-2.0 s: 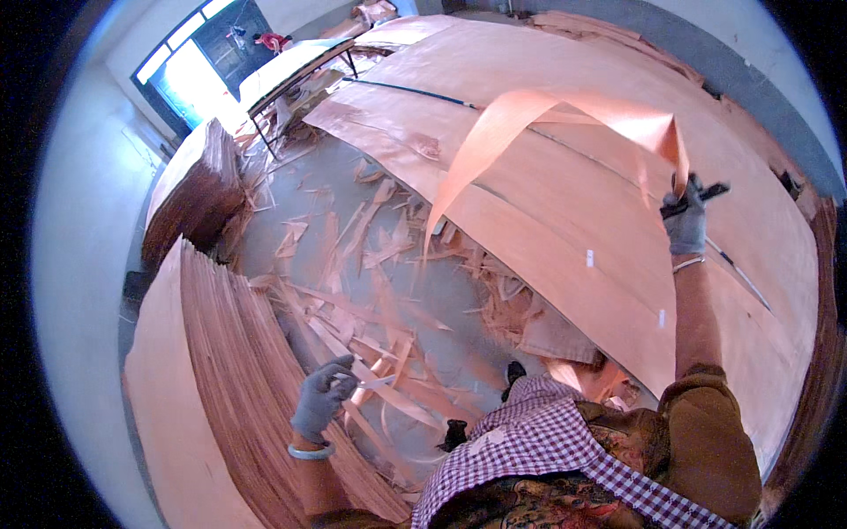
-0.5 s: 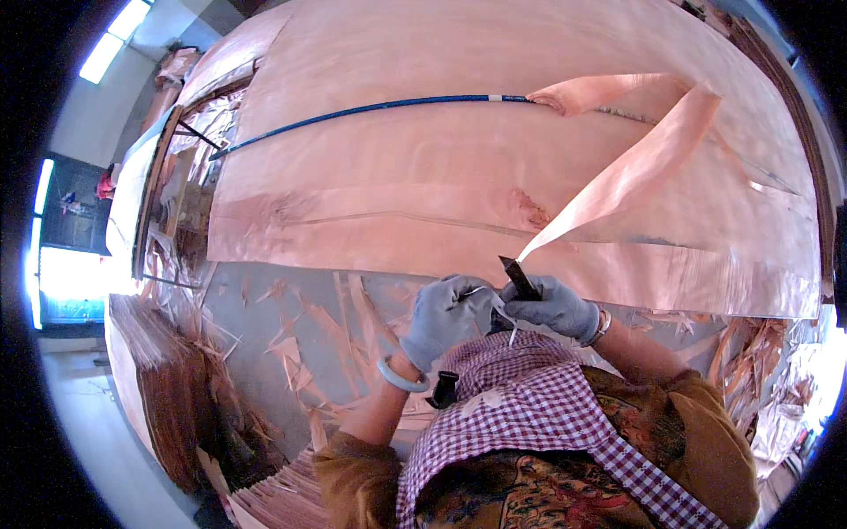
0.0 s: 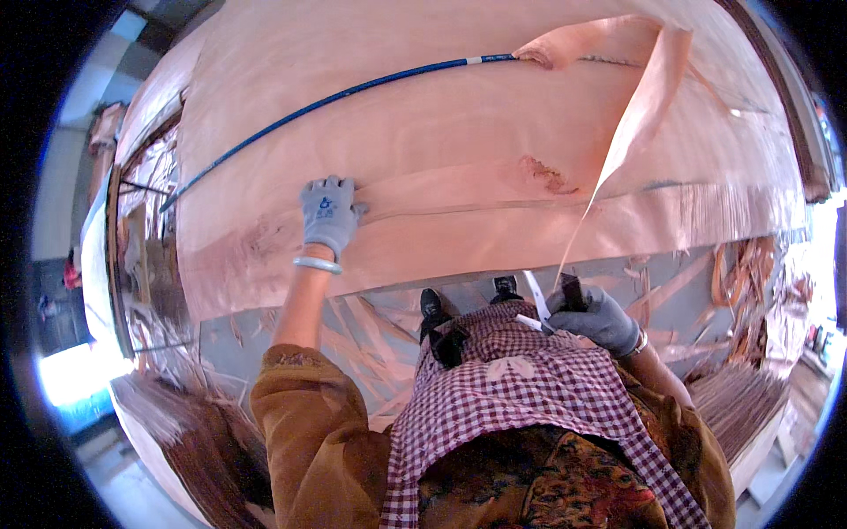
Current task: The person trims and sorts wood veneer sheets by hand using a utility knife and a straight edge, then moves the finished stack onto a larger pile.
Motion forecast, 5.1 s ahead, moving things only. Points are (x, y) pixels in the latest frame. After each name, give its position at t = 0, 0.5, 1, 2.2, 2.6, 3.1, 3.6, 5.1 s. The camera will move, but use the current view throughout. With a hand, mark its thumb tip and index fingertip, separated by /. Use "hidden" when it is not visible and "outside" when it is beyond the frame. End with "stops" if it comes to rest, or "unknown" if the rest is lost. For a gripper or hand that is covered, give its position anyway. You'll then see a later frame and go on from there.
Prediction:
black utility knife: (572, 292) (464, 291) (429, 213) (522, 198) (477, 222) (283, 238) (291, 291) (193, 292)
veneer strip with dark knot hole: (397, 193) (300, 106) stops
white paper tape strip: (537, 299) (446, 309) (425, 253) (524, 279) (472, 268) (306, 261) (311, 307) (198, 306)
left hand: (357, 203)/(349, 188) (343, 178)/(337, 152) (360, 247)/(359, 212) (498, 239)/(508, 212) (477, 245)/(487, 220) (287, 282)/(276, 264) (303, 282)/(292, 260) (216, 299)/(200, 299)
right hand: (553, 326)/(542, 312) (454, 313)/(459, 302) (422, 238)/(429, 243) (519, 224)/(529, 224) (468, 247)/(474, 249) (291, 255)/(302, 248) (293, 300)/(302, 293) (197, 283)/(197, 283)

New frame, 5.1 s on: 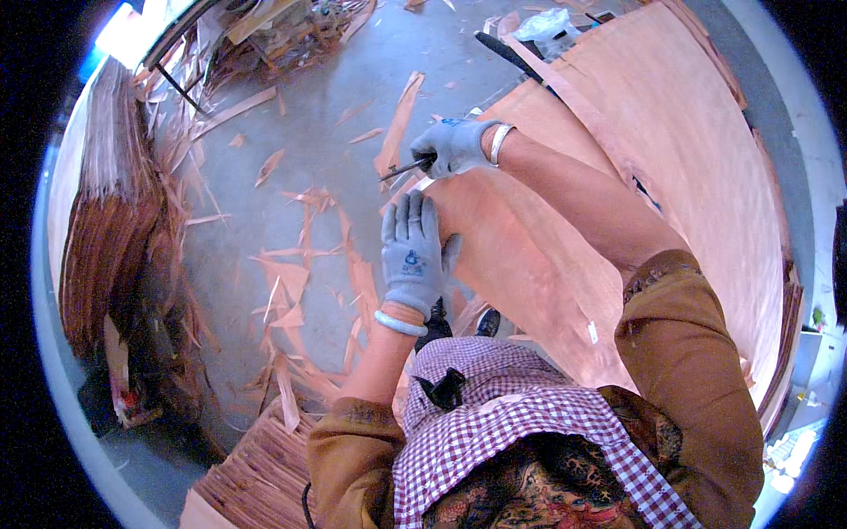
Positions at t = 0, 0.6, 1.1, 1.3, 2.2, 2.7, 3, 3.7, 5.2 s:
black utility knife: (409, 167) (528, 129) (576, 250) (567, 277) (576, 245) (418, 207) (457, 246) (525, 316) (561, 233)
white paper tape strip: (401, 193) (458, 161) (439, 170) stops
left hand: (455, 237)/(428, 202) (468, 225)/(447, 180) (458, 105)/(469, 107) (479, 107)/(484, 115) (407, 208)/(399, 193) (404, 215)/(407, 209) (407, 211)/(409, 206) (455, 250)/(451, 239) (260, 329)/(261, 326)
right hand: (437, 174)/(433, 170) (525, 148)/(529, 146) (566, 270)/(554, 270) (561, 300)/(547, 294) (577, 271)/(562, 270) (435, 227)/(448, 223) (478, 278)/(487, 270) (542, 344)/(547, 339) (553, 250)/(559, 257)

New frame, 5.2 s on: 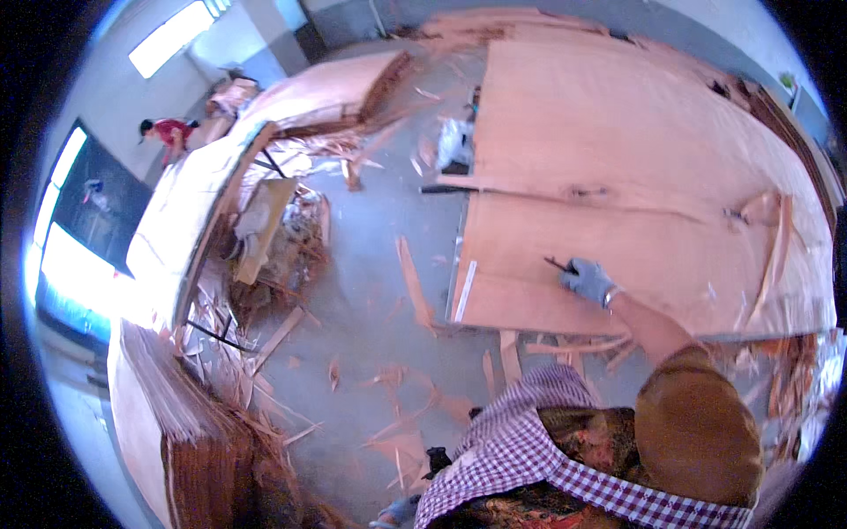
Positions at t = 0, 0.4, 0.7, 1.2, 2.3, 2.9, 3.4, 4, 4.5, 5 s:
black utility knife: (561, 266) (582, 252) (673, 373) (583, 439) hidden (460, 78) outside (529, 139) (465, 108) hidden
white paper tape strip: hidden hidden hidden hidden hidden (461, 77) (467, 33) (449, 138) (461, 130) (467, 144)
left hand: (407, 483)/(406, 481) (363, 406)/(363, 401) (353, 350)/(356, 346) (369, 286)/(374, 281) (356, 193)/(362, 195) (435, 98)/(451, 89) (449, 82)/(455, 85) (429, 124)/(432, 130) (432, 109)/(434, 112) (495, 105)/(503, 103)
right hand: (565, 279)/(573, 279) (586, 264)/(586, 267) (656, 361)/(659, 365) (572, 440)/(579, 440) (433, 164)/(436, 165) (448, 81)/(454, 82) outside (509, 141)/(515, 149) (459, 109)/(462, 112) (477, 113)/(481, 117)

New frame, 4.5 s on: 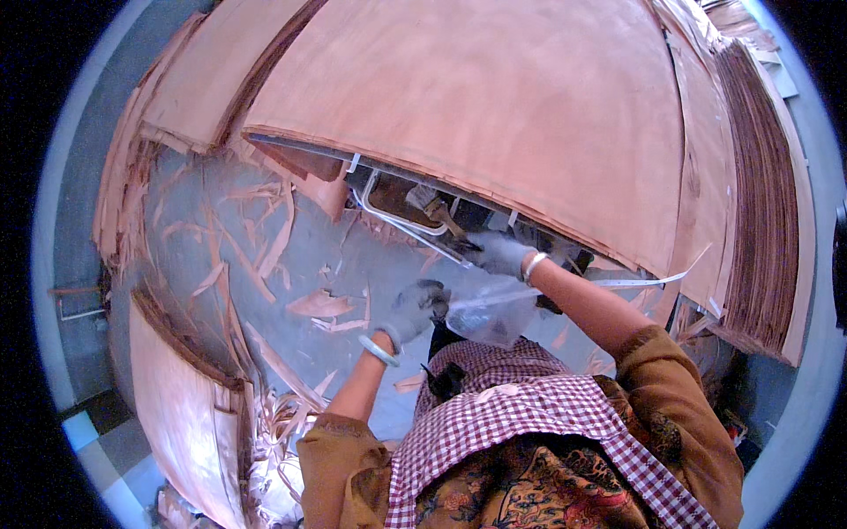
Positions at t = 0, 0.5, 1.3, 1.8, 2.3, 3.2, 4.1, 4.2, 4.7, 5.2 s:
black utility knife: (463, 243) hidden hidden (602, 381) (701, 375) (720, 258) (731, 255) (734, 241) (740, 190) (744, 128)
white paper tape strip: (635, 282) (665, 279) hidden hidden (700, 384) (731, 271) (744, 258) (746, 245) (744, 188) (751, 139)
left hand: (446, 306)/(444, 302) (410, 182)/(404, 165) (314, 287)/(310, 283) (582, 402)/(588, 392) (689, 381)/(690, 374) (709, 257)/(707, 250) (690, 282)/(692, 262) (690, 285)/(691, 266) (717, 241)/(716, 232) (734, 155)/(732, 152)
right hand: (467, 255)/(466, 252) (464, 224)/(459, 218) (449, 248)/(445, 240) (608, 394)/(598, 381) (695, 389)/(691, 381) (717, 271)/(715, 274) (734, 266)/(729, 261) (738, 251)/(732, 247) (742, 197)/(738, 196) (746, 134)/(742, 134)

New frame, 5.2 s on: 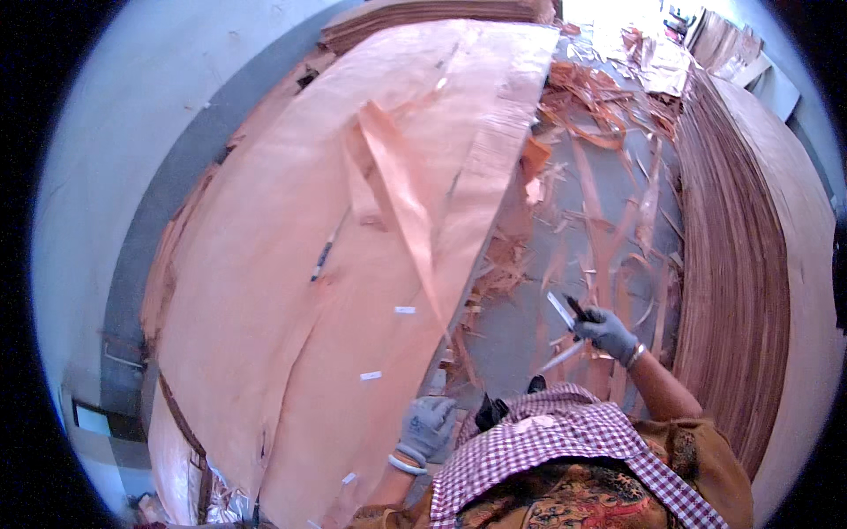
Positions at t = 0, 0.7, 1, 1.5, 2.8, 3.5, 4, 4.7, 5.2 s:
black utility knife: (578, 309) (546, 125) (500, 100) (465, 106) (473, 177) (421, 288) (465, 223) (479, 134) (422, 244)
long curled veneer strip: (373, 119) (369, 114) (363, 115) (355, 145) (344, 153) stops
white paper tape strip: (569, 346) (546, 153) (512, 118) (501, 115) (483, 102) stops
tapered veneer piece: hidden hidden hidden (391, 130) (417, 182) (414, 211) (418, 179) (431, 150) (431, 150)
left hand: (450, 414)/(449, 407) (398, 226)/(391, 230) (394, 223)/(386, 228) (370, 219)/(367, 221) (432, 301)/(409, 302) (429, 304)/(400, 314) (450, 253)/(424, 251) (464, 232)/(446, 222) (464, 228)/(446, 224)
right hand: (573, 328)/(573, 327) (546, 139)/(546, 138) (503, 110)/(505, 112) (474, 112)/(473, 113) (484, 181)/(475, 187) (439, 269)/(437, 268) (481, 206)/(479, 207) (484, 123)/(481, 125) (434, 224)/(432, 224)

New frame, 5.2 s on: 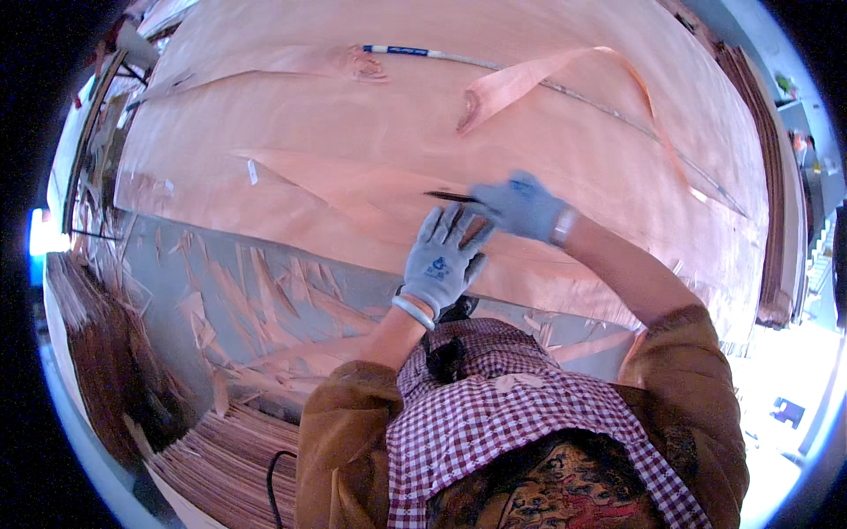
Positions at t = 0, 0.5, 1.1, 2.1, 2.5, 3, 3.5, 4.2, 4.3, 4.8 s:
black utility knife: (451, 197) (471, 195) (629, 270) (633, 333) (663, 255) (614, 348) (536, 225) (538, 231) (599, 234) (677, 263)
tapered veneer piece: (404, 196) (404, 196) (404, 196) (404, 196) (542, 235) (555, 305) (503, 305) hidden hidden hidden
left hand: (482, 258)/(488, 229) (481, 258)/(491, 228) (477, 258)/(490, 228) (475, 257)/(490, 228) (477, 255)/(492, 227) (477, 256)/(489, 226) (471, 256)/(485, 221) (335, 359)/(326, 346) (352, 366)/(342, 356) (414, 348)/(413, 345)
right hand: (484, 213)/(487, 209) (505, 206)/(499, 200) (635, 286)/(638, 283) (628, 344)/(617, 345) (649, 265)/(648, 264) (606, 350)/(599, 347) (540, 243)/(543, 239) (553, 251)/(553, 246) (594, 256)/(593, 254) (658, 277)/(659, 279)

